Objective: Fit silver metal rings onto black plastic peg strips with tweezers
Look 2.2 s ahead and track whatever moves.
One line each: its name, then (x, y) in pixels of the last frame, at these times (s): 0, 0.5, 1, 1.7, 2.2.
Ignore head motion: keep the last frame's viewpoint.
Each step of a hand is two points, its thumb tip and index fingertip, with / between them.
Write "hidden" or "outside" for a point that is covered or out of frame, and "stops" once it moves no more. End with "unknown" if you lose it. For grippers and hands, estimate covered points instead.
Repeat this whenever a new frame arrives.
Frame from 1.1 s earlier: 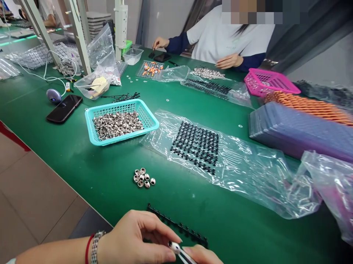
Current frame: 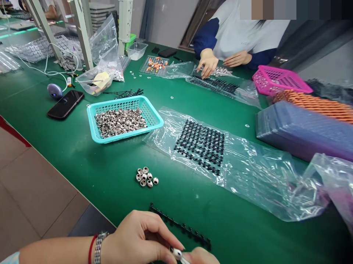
metal tweezers: hidden hidden (201, 237) (193, 227) (193, 225)
silver metal ring: (177, 254) (168, 221) hidden hidden hidden
left hand: outside/(183, 255) (176, 222)/(174, 219) (140, 161)/(143, 161) (152, 221)/(150, 229) (150, 220)/(152, 225)

